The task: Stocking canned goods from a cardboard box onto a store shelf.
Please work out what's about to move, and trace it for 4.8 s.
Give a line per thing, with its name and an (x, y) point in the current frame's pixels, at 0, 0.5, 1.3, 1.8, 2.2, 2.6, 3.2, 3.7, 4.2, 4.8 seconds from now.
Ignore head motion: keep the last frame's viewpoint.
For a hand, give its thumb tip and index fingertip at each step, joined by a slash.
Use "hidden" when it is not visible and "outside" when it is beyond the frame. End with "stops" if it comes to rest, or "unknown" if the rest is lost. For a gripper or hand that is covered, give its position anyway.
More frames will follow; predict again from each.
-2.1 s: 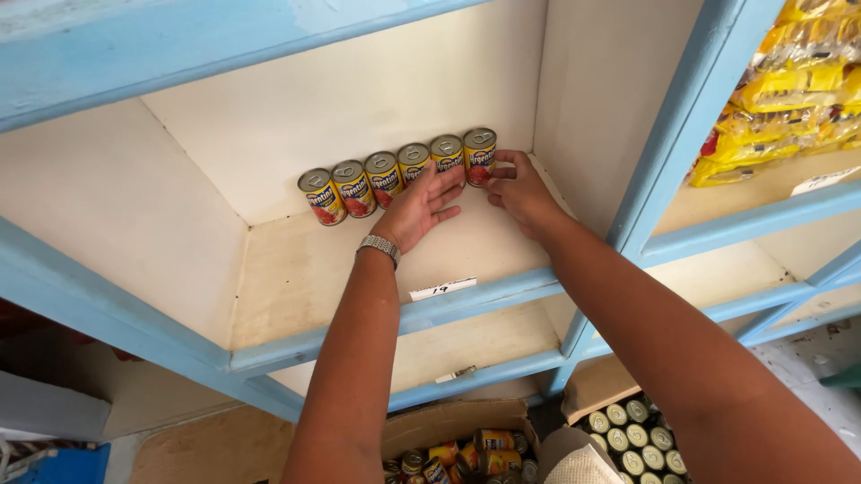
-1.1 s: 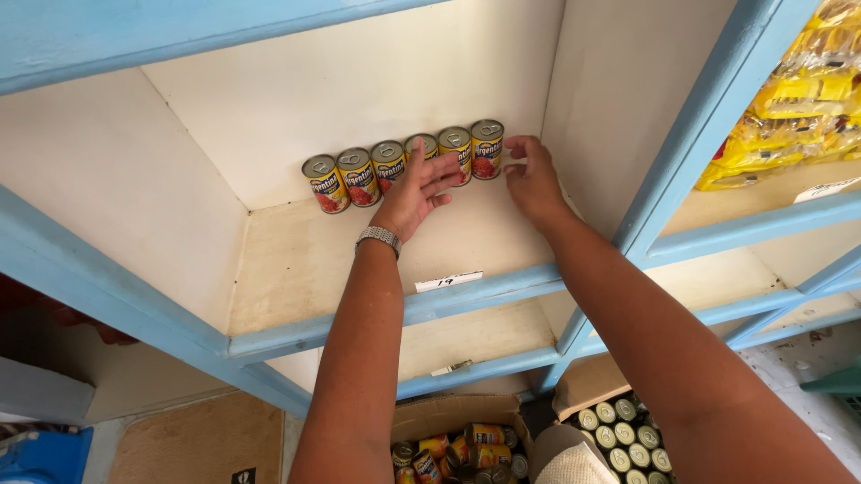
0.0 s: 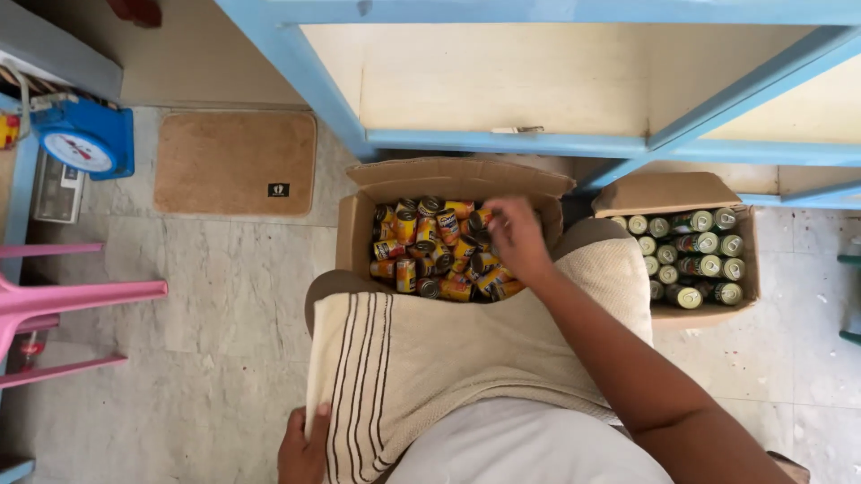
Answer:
yellow and red Argentina can: hidden hidden hidden hidden hidden hidden (465, 247) (489, 251) (478, 229) outside
left hand: (328, 404)/(320, 411) (407, 303)/(403, 279) (420, 258)/(397, 240) (413, 249)/(402, 237) (415, 268)/(417, 244) (428, 256)/(412, 245) (460, 259)/(458, 235) (489, 270)/(464, 237) (476, 259)/(448, 221) (412, 48)/outside
right hand: (495, 226)/(488, 210) (464, 361)/(451, 338) (473, 280)/(468, 265) (468, 281)/(463, 269) (470, 280)/(465, 268) (470, 277)/(465, 263) (491, 235)/(482, 234) (516, 252)/(515, 250) (505, 245)/(510, 231) (425, 74)/(456, 17)

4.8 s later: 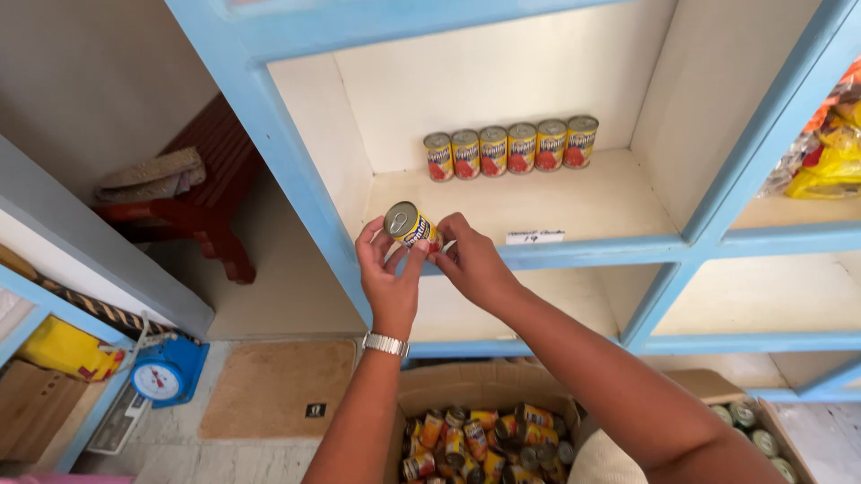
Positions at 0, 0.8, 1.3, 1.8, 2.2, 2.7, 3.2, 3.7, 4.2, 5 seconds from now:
yellow and red Argentina can: (413, 229) (423, 197) (421, 199) (421, 193) (418, 187) (421, 184) stops
left hand: (425, 248)/(383, 223) (425, 218)/(406, 184) (415, 228)/(400, 184) (415, 227)/(407, 201) (414, 228)/(410, 197) (418, 223)/(410, 195) (422, 229)/(412, 198) (422, 230)/(414, 195) stops
right hand: (431, 258)/(444, 236) (437, 217)/(443, 205) (445, 218)/(437, 202) (443, 216)/(434, 207) (441, 223)/(422, 209) (422, 239)/(418, 211) (427, 234)/(421, 207) (424, 230)/(424, 202) (427, 225)/(426, 200) (431, 219)/(445, 196)

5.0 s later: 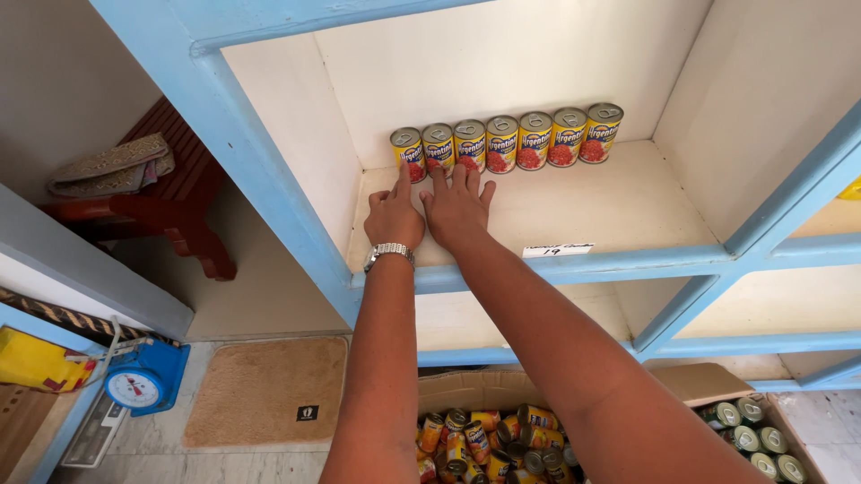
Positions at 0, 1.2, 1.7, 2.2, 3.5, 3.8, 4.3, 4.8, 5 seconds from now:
left hand: (412, 204)/(403, 162) (412, 207)/(400, 163) (392, 219)/(380, 187) (413, 416)/(409, 398) (461, 482)/(457, 473) (461, 483)/(452, 466) (464, 472)/(454, 425) (463, 444)/(455, 426) (456, 442)/(445, 425)
right hand: (423, 196)/(438, 168) (428, 195)/(449, 172) (413, 184)/(410, 157) (425, 272)/(401, 256) outside/(445, 444) (461, 472)/(453, 450) (457, 437)/(462, 438) (478, 437)/(469, 427) (478, 450)/(470, 426)

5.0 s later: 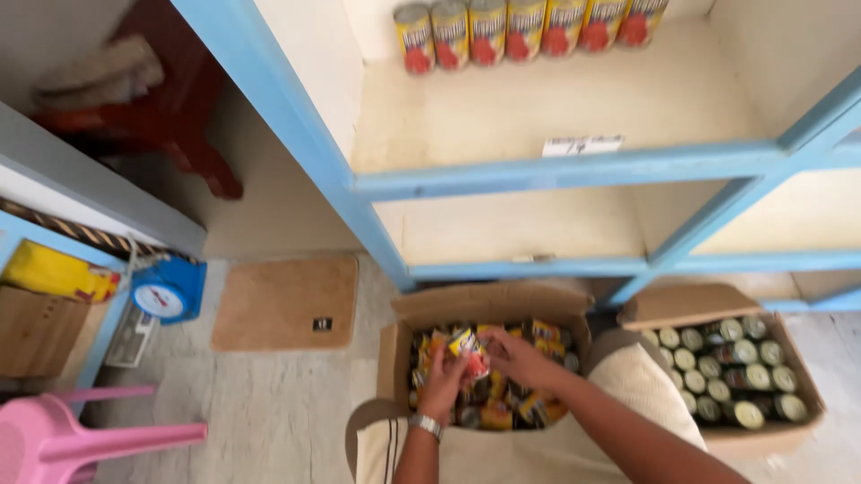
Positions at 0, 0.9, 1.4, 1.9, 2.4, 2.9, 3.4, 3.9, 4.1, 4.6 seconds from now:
yellow and red Argentina can: (470, 354) (423, 147) (414, 131) (407, 117) (406, 113) (405, 107) (398, 94) (396, 83) (396, 79) (391, 84)
left hand: (464, 352)/(454, 338) (426, 175)/(399, 133) (400, 161)/(385, 107) (395, 158)/(377, 107) (397, 160)/(401, 128) (402, 160)/(405, 127) (410, 158)/(400, 109) (409, 147)/(400, 103) (409, 148)/(396, 101) (408, 147)/(383, 100)
right hand: (485, 360)/(478, 339) (441, 173)/(454, 149) (438, 144)/(443, 127) (445, 154)/(431, 119) (447, 162)/(426, 111) (441, 164)/(416, 127) (423, 178)/(404, 124) (426, 156)/(407, 113) (423, 149)/(405, 109) (425, 143)/(414, 107)

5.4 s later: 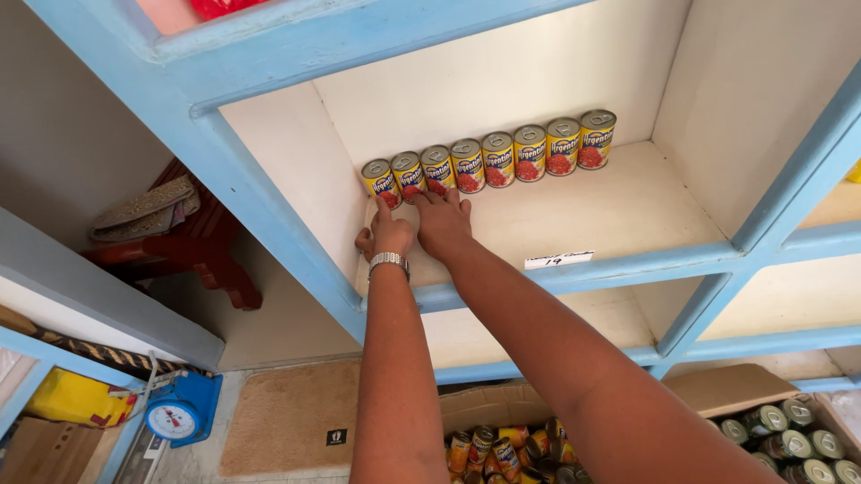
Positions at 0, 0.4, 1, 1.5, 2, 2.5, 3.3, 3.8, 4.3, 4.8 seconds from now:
left hand: (400, 226)/(379, 198) (399, 226)/(377, 198) (399, 226)/(375, 200) (401, 209)/(385, 195) (436, 436)/(432, 418) (439, 469)/(440, 447) (461, 450)/(458, 433) (446, 462)/(441, 456) (449, 461)/(441, 454) (453, 457)/(442, 449)
right hand: (426, 224)/(416, 196) (428, 228)/(414, 196) (422, 224)/(413, 193) (412, 210)/(406, 180) (457, 358)/(437, 321) outside outside outside outside/(446, 472) outside

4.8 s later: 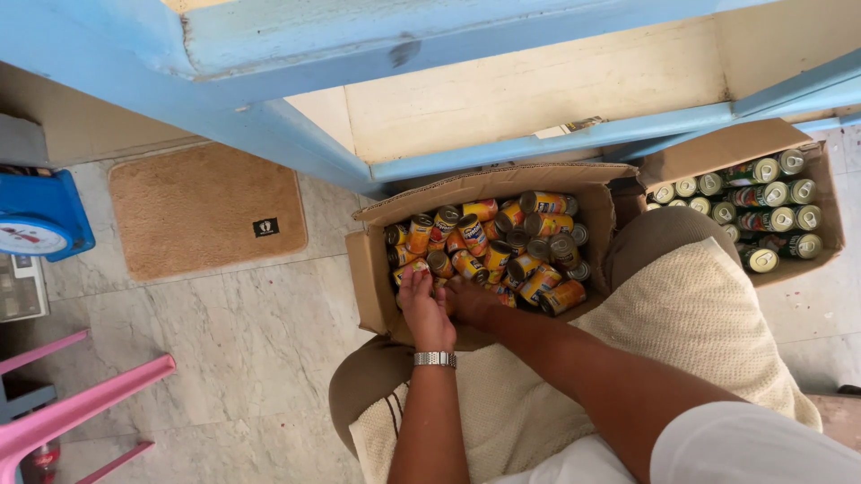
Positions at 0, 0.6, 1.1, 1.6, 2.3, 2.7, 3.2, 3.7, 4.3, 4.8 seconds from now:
yellow and red Argentina can: hidden (472, 277) (494, 312) (559, 314) (752, 335) hidden outside outside outside outside
left hand: (425, 278)/(410, 267) (443, 267)/(444, 254) (488, 313)/(462, 283) (546, 334)/(519, 298) (718, 376)/(663, 294) unknown
right hand: (451, 309)/(444, 291) (491, 258)/(481, 287) (509, 334)/(497, 295) (570, 345)/(566, 296) (789, 414)/(792, 315) unknown

